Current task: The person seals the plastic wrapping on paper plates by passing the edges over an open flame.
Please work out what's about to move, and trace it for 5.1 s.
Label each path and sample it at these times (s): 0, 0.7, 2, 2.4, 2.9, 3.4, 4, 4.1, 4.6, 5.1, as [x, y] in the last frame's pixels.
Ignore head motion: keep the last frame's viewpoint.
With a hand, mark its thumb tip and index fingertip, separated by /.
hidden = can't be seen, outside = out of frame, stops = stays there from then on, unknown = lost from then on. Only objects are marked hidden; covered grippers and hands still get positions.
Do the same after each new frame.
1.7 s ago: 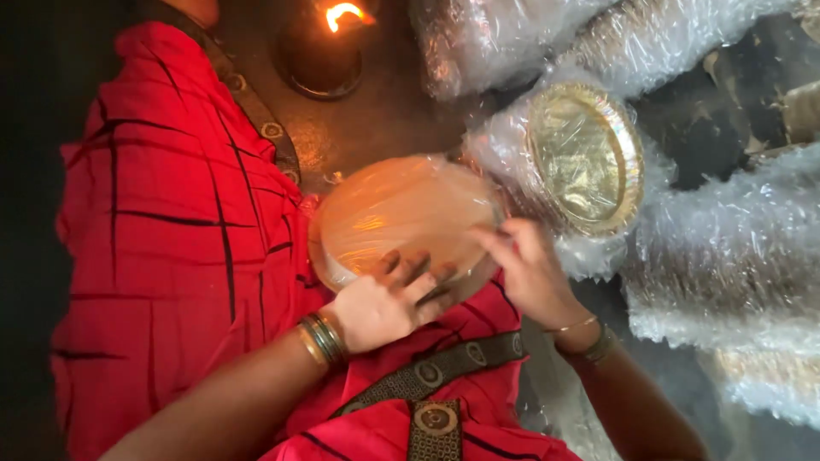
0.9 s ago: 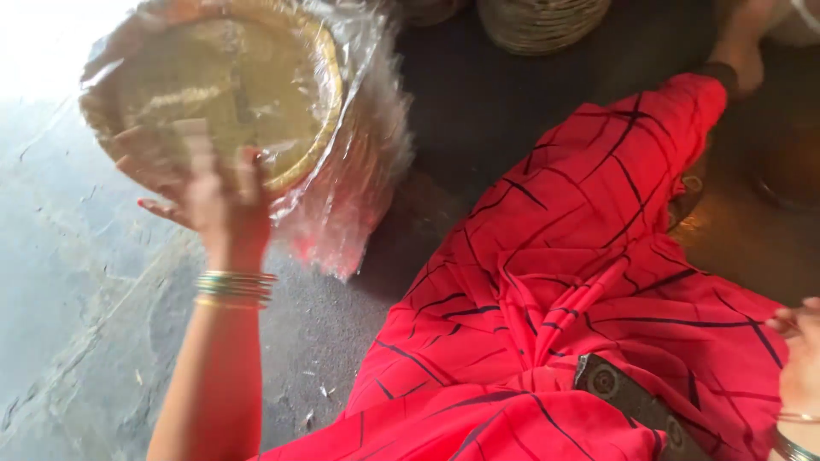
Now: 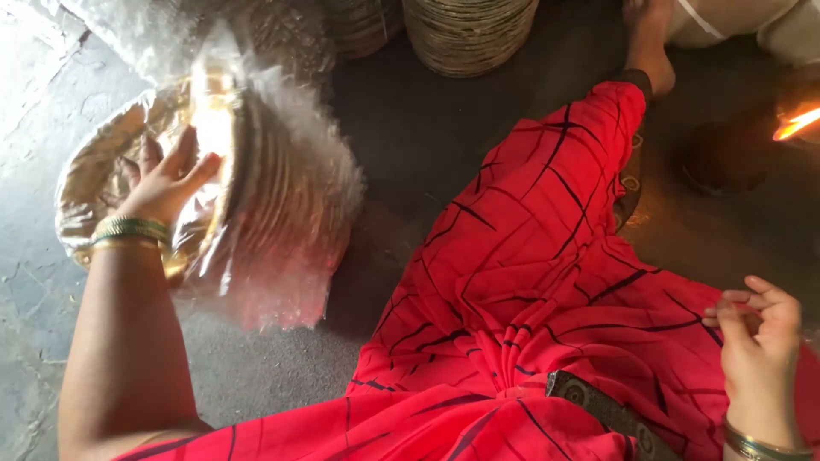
plastic-wrapped gold paper plate: outside outside outside outside outside outside [803, 255] [815, 262] outside outside
left hand: [224, 168]/[193, 136] [410, 207]/[405, 196] [660, 292]/[670, 278] [676, 290]/[672, 276] [749, 251]/[771, 282] [733, 186]/[764, 158] [729, 201]/[743, 186] [722, 182]/[729, 178] outside [819, 254]/[814, 239]
right hand: [723, 304]/[745, 294] outside outside outside outside outside outside outside outside outside

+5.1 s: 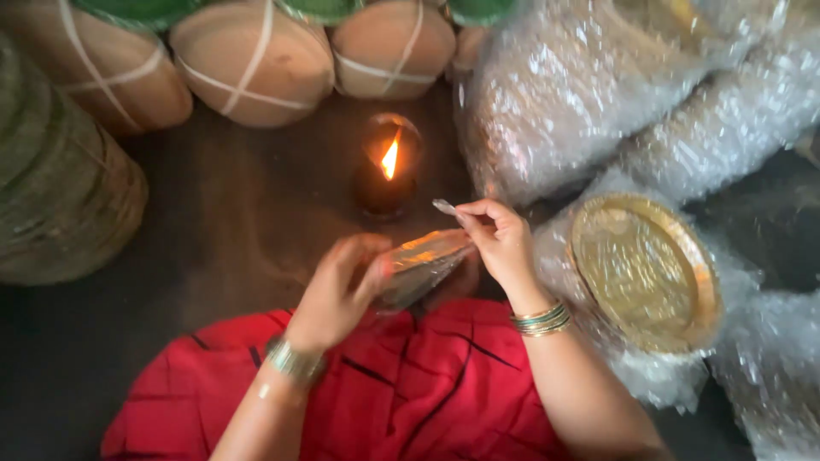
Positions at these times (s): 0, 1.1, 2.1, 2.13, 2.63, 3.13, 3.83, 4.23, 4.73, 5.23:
plastic-wrapped gold paper plate: [416, 262] [369, 277] [379, 234] [379, 236] [357, 299] outside outside outside outside outside
stack of plastic-wrapped gold plates: hidden hidden hidden hidden outside outside outside outside outside [9, 381]
left hand: [386, 258]/[382, 244] [380, 369]/[383, 363] [341, 263]/[344, 235] [340, 266]/[347, 235] [377, 301]/[401, 273] outside outside outside outside outside
right hand: [463, 216]/[460, 212] [490, 303]/[451, 252] [413, 172]/[419, 171] [417, 177]/[423, 177] [510, 246]/[505, 240] [491, 220]/[486, 220] [470, 229]/[467, 219] [476, 239]/[474, 224] [474, 259]/[475, 241] [475, 269]/[476, 246]

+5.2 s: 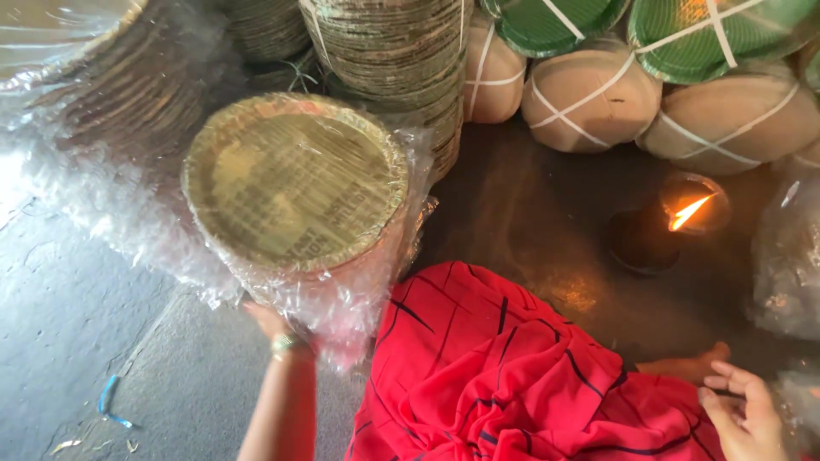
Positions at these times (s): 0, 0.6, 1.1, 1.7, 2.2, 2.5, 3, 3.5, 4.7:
plastic-wrapped gold paper plate: [295, 182] [277, 147] [282, 156] hidden hidden hidden hidden hidden hidden
plastic-wrapped gold paper plate: hidden hidden hidden outside [758, 353] [664, 299] [669, 304] [705, 322] [613, 272]
stack of plastic-wrapped gold plates: [314, 237] [297, 201] [355, 228] stops
left hand: [248, 301]/[273, 285] [309, 265]/[329, 245] [390, 304]/[394, 304] [593, 272]/[601, 276] [596, 305]/[604, 287] [557, 261]/[575, 231] [565, 277]/[584, 259] [543, 249]/[534, 263] [582, 331]/[592, 257]
right hand: [704, 393]/[719, 370] [703, 382]/[717, 364] outside outside outside [725, 352]/[740, 334] outside [814, 360]/[804, 350] [686, 251]/[683, 251]

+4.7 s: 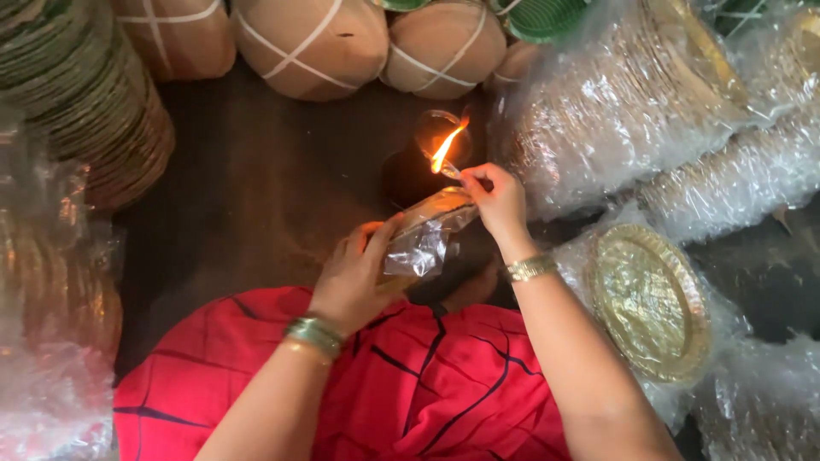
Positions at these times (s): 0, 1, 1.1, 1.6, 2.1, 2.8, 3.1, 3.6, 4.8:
plastic-wrapped gold paper plate: [420, 230] [401, 265] [407, 276] [412, 221] [436, 269] outside outside outside hidden
plastic-wrapped gold paper plate: [647, 302] [647, 302] [647, 302] [647, 302] [647, 302] hidden hidden hidden [390, 256]
left hand: [415, 293]/[397, 217] [431, 345]/[440, 337] [427, 313]/[430, 303] [383, 239]/[372, 211] [422, 297]/[448, 271] outside outside [28, 337]/outside [337, 242]/[338, 224]
right hand: [467, 176]/[465, 176] [436, 370]/[456, 295] [442, 341]/[460, 298] [451, 144]/[454, 144] [529, 265]/[525, 258] [538, 293]/[549, 278] [545, 297]/[556, 279] unknown

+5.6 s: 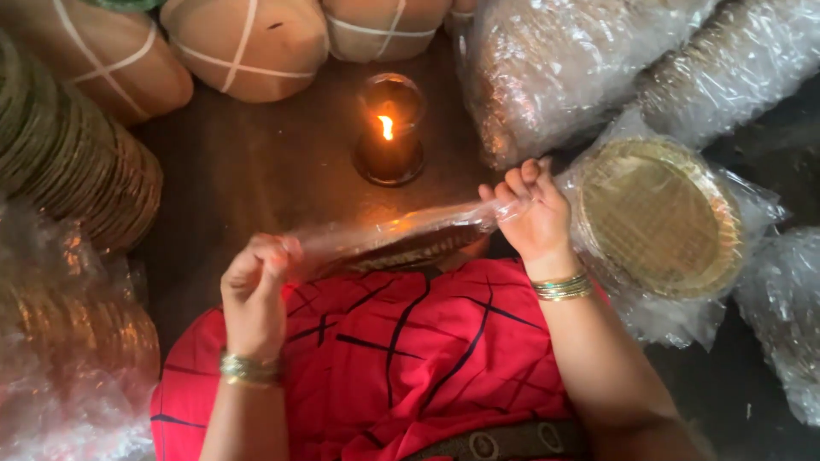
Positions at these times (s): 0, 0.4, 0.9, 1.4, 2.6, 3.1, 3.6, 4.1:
plastic-wrapped gold paper plate: [404, 243] [411, 257] [409, 238] [400, 208] [355, 228] [371, 209] [395, 267] outside
left hand: [273, 253]/[287, 257] [454, 223]/[452, 192] [383, 216]/[376, 220] [373, 256]/[369, 197] [350, 239]/[350, 220] [346, 236]/[345, 210] [414, 326]/[446, 305] outside
right hand: [546, 165]/[528, 177] [506, 189]/[456, 159] [465, 180]/[464, 178] [429, 129]/[431, 126] [405, 176]/[406, 177] [428, 143]/[431, 141] [522, 247]/[505, 227] [516, 252]/[522, 238]

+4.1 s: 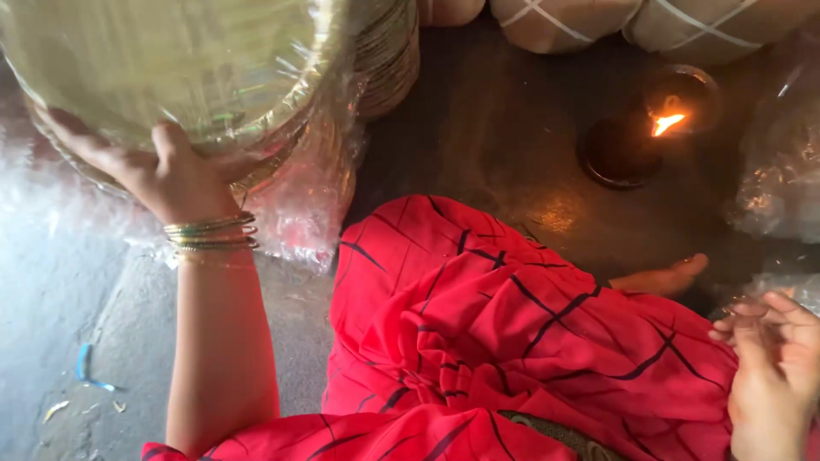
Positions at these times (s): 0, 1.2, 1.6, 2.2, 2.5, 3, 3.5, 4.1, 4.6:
plastic-wrapped gold paper plate: [173, 51] [182, 99] [206, 70] hidden hidden hidden hidden hidden hidden
plastic-wrapped gold paper plate: hidden hidden outside [707, 201] [615, 197] [632, 216] [674, 253] [639, 213] [642, 189]
left hand: [189, 139]/[72, 117] [251, 70]/[214, 44] [334, 114]/[340, 95] [569, 169]/[579, 148] [546, 167]/[556, 149] [519, 144]/[523, 142] [735, 240]/[746, 212] [607, 237]/[612, 178] [566, 206]/[615, 170]
right hand: [745, 320]/[766, 311] outside outside outside [810, 257]/[801, 235] outside outside/[781, 176] [743, 181]/[745, 176] [732, 155]/[735, 152]

